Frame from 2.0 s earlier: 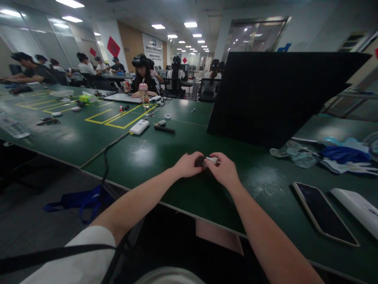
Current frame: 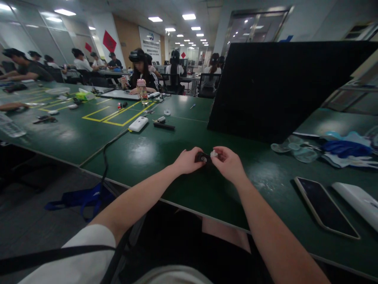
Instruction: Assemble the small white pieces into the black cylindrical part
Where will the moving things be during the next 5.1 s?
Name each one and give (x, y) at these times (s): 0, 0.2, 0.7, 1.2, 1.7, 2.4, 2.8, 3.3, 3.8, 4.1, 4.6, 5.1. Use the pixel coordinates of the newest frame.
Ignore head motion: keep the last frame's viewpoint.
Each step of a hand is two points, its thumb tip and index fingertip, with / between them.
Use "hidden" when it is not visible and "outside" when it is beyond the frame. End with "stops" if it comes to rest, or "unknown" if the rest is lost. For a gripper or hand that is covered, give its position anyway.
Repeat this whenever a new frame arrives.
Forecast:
white nozzle piece: (214, 155) (216, 155) (214, 160) (209, 159) stops
right hand: (213, 157)/(214, 148) (214, 156)/(212, 149) (211, 162)/(208, 158) (212, 159)/(209, 154) (210, 159)/(211, 158) (212, 159)/(211, 159) (210, 156)/(215, 166) (212, 158)/(212, 160) (210, 159)/(210, 159) (209, 157)/(213, 162) (211, 159)/(211, 160) (210, 159)/(210, 160)

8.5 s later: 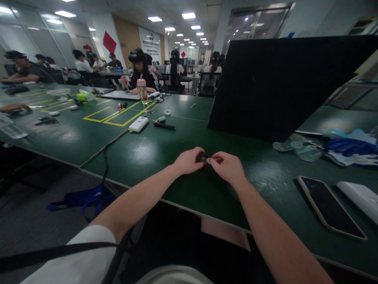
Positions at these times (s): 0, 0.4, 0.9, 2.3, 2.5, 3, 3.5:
black cylindrical part: (201, 157) (201, 156) (201, 156) (164, 141) (151, 145) (141, 148) hidden
white nozzle piece: (209, 160) (209, 159) (210, 159) (173, 144) (158, 147) (148, 146) hidden
black cylindrical part: hidden hidden hidden hidden hidden (138, 131) (183, 142)
left hand: (205, 163)/(204, 152) (205, 162)/(204, 152) (204, 162)/(203, 152) (171, 148)/(168, 139) (154, 149)/(157, 140) (143, 133)/(139, 128) (186, 145)/(182, 137)
right hand: (210, 160)/(211, 161) (210, 158)/(213, 161) (211, 159)/(213, 160) (212, 152)/(214, 162) (210, 153)/(212, 163) (208, 156)/(211, 163) (215, 151)/(216, 161)

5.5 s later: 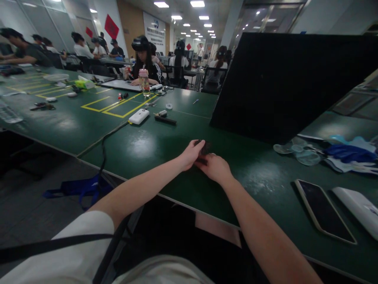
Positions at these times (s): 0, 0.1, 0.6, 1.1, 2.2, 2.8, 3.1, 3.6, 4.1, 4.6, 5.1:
black cylindrical part: (204, 148) (203, 147) (195, 138) (201, 146) (200, 151) (201, 151) (200, 152) (201, 153) (200, 153) (150, 137) (146, 140)
small white disc: hidden hidden (213, 155) (214, 156) (203, 152) (205, 155) (205, 156) (205, 155) (203, 155) hidden hidden
white nozzle piece: hidden hidden hidden hidden (215, 159) (212, 151) (211, 154) (211, 156) (210, 155) (156, 141) (152, 139)
left hand: (204, 140)/(202, 141) (202, 138)/(200, 138) (198, 137)/(195, 134) (206, 152)/(204, 141) (204, 155)/(203, 145) (207, 159)/(205, 149) (206, 160)/(204, 151) (205, 160)/(204, 150) (205, 160)/(203, 150) (151, 142)/(155, 132) (146, 124)/(140, 118)
right hand: (196, 162)/(198, 160) (199, 161)/(201, 160) (217, 154)/(223, 151) (213, 157)/(216, 156) (217, 161)/(215, 157) (213, 152)/(210, 148) (211, 155)/(210, 153) (218, 149)/(216, 152) (219, 148)/(218, 153) (213, 152)/(213, 158) (211, 154)/(212, 159)

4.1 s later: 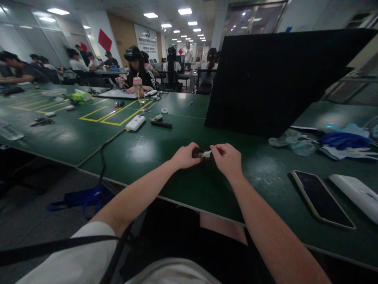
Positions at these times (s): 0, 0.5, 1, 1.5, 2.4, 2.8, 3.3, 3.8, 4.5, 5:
black cylindrical part: (197, 153) (147, 141) (144, 145) hidden hidden hidden hidden hidden hidden hidden
white nozzle piece: (206, 154) (154, 145) (149, 143) hidden hidden hidden hidden hidden hidden hidden
black cylindrical part: hidden hidden hidden (183, 140) (187, 140) (190, 146) (191, 147) (200, 156) (197, 153) (197, 153)
small white disc: hidden hidden hidden hidden (205, 162) (211, 171) (208, 165) (205, 159) (200, 154) (200, 154)
left hand: (201, 160)/(199, 150) (148, 146)/(151, 136) (143, 129)/(137, 124) (187, 142)/(183, 135) (189, 143)/(186, 135) (190, 150)/(190, 139) (190, 150)/(190, 140) (203, 165)/(204, 153) (199, 158)/(199, 149) (200, 159)/(199, 150)
right hand: (213, 147)/(213, 151) (208, 151)/(209, 157) (207, 153)/(208, 158) (219, 143)/(218, 155) (203, 167)/(201, 160) (211, 159)/(210, 158) (207, 170)/(211, 168) (208, 150)/(210, 150) (210, 158)/(207, 150) (210, 154)/(207, 153)

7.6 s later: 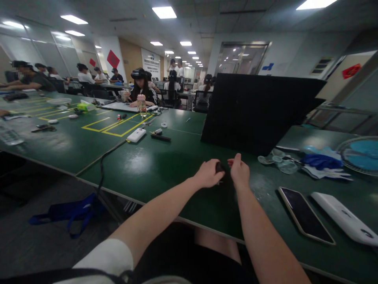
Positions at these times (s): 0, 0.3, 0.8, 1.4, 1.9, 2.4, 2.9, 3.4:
black cylindrical part: hidden (175, 151) (192, 165) stops
small white disc: hidden (214, 177) (211, 172) (202, 169) (194, 167) stops
white nozzle piece: hidden hidden hidden hidden (211, 174) (202, 167) stops
left hand: (221, 169)/(219, 161) (181, 152)/(177, 147) (190, 170)/(192, 160) (195, 174)/(197, 164) (192, 171)/(193, 161) (195, 173)/(193, 163) stops
right hand: (237, 153)/(227, 160) (209, 177)/(211, 170) (209, 176)/(208, 170) (196, 168)/(196, 165) (212, 176)/(211, 171) (201, 167)/(202, 165) (204, 171)/(202, 168) (206, 162)/(207, 172)

